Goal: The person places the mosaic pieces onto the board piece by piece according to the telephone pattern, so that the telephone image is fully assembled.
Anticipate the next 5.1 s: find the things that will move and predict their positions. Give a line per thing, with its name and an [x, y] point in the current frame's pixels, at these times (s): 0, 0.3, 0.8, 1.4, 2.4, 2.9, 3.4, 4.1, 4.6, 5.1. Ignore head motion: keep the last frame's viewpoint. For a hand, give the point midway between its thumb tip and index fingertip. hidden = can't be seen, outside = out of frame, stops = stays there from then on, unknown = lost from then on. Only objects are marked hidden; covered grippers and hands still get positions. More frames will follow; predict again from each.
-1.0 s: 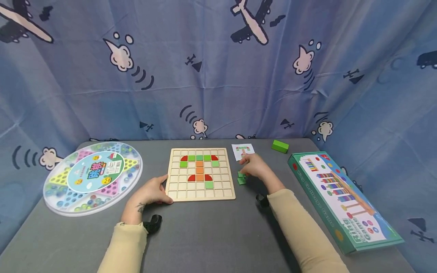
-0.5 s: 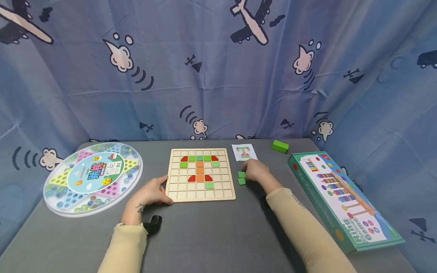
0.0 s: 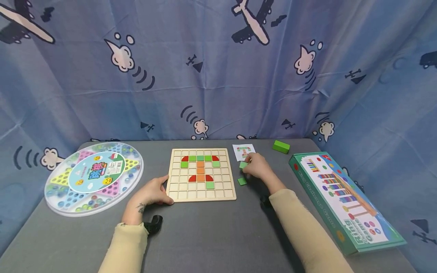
green square mosaic tile: [243, 165] [225, 164] [203, 183] stops
green square mosaic tile: [242, 181] [242, 181] [242, 181] [242, 181] [242, 181] [243, 181] [235, 167] [196, 180] [194, 182] [192, 185]
right hand: [252, 168] [233, 167] [211, 183] [209, 185] [249, 179] [252, 183] [242, 170] [205, 179] [202, 186] [208, 180]

